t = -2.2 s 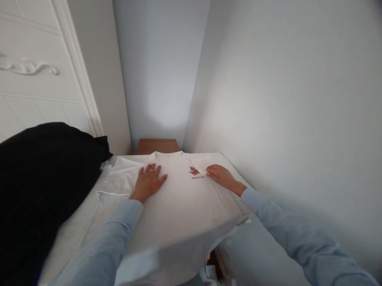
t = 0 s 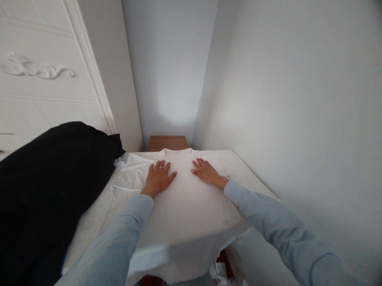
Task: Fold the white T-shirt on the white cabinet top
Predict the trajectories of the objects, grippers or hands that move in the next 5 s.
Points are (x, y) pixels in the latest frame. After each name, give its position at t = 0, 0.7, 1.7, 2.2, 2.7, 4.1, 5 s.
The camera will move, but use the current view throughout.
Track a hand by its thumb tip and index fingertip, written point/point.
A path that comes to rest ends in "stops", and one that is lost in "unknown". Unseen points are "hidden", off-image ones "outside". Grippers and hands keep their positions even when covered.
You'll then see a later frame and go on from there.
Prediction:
right hand: (192, 170)/(192, 161) (208, 180)/(206, 177) (199, 177)/(196, 168) (198, 176)/(196, 167) (198, 176)/(196, 167) (210, 171)/(204, 172) (212, 170)/(208, 171)

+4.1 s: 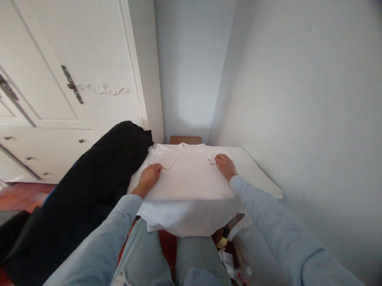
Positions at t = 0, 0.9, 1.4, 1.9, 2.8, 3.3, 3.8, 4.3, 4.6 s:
left hand: (159, 169)/(162, 169) (160, 168)/(160, 171) (160, 168)/(160, 171) (160, 168)/(160, 171) (161, 169)/(161, 172) (138, 193)/(141, 189) (150, 226)/(144, 220) unknown

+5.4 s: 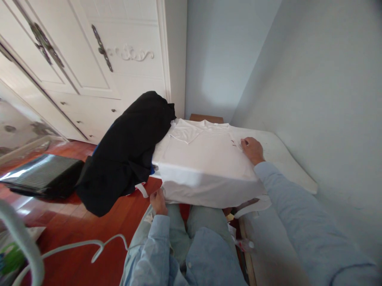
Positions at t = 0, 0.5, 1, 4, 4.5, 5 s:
left hand: (161, 189)/(161, 190) (175, 197)/(171, 192) (174, 194)/(174, 194) unknown
right hand: (242, 140)/(242, 145) (240, 142)/(240, 146) (206, 215)/(198, 221) (243, 214)/(245, 215) (249, 222)/(252, 223) (264, 224)/(263, 227)

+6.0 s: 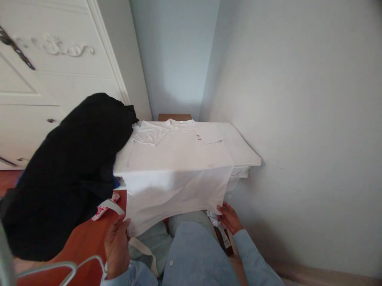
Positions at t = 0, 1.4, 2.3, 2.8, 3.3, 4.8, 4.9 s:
white T-shirt: (177, 165) (187, 140) (183, 141) (182, 142) (181, 140) (176, 139) (177, 139)
left hand: (130, 219)/(126, 216) (111, 127)/(103, 124) (146, 121)/(143, 118) (144, 119)/(141, 115) (142, 140)/(137, 137) (131, 147)/(131, 144) (134, 143)/(132, 140)
right hand: (217, 205)/(218, 203) (262, 128)/(260, 127) (211, 120)/(214, 120) (209, 119)/(212, 118) (220, 135)/(224, 132) (222, 143)/(222, 141) (221, 142)/(222, 139)

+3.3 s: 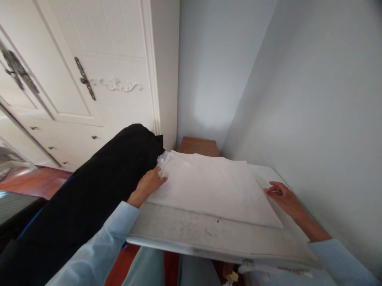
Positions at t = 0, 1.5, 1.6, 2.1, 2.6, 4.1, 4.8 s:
white T-shirt: (209, 184) (205, 188) (206, 187) (209, 187) (207, 187) (210, 191) (222, 201)
left hand: (165, 178)/(161, 172) (152, 189)/(153, 183) (156, 183)/(155, 177) (178, 172)/(179, 166) (175, 174)/(176, 164) (180, 166)/(179, 160) (192, 187)/(191, 175)
right hand: (264, 188)/(268, 184) (271, 209)/(269, 202) (269, 206)/(268, 198) (246, 171)/(247, 168) (241, 176)/(238, 169) (243, 187)/(240, 176) (236, 202)/(231, 185)

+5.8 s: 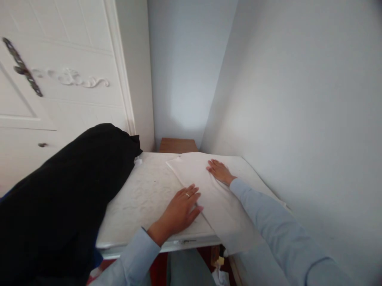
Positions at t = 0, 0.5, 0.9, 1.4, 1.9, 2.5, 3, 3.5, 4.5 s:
white T-shirt: (218, 194) (235, 199) (235, 198) (232, 197) (231, 197) (229, 199) (230, 198) (235, 194) (237, 192)
left hand: (200, 208)/(201, 195) (230, 223)/(226, 204) (232, 242)/(228, 209) (233, 253)/(230, 213) (232, 252)/(231, 212) unknown
right hand: (207, 167)/(208, 162) (230, 165)/(233, 165) unknown

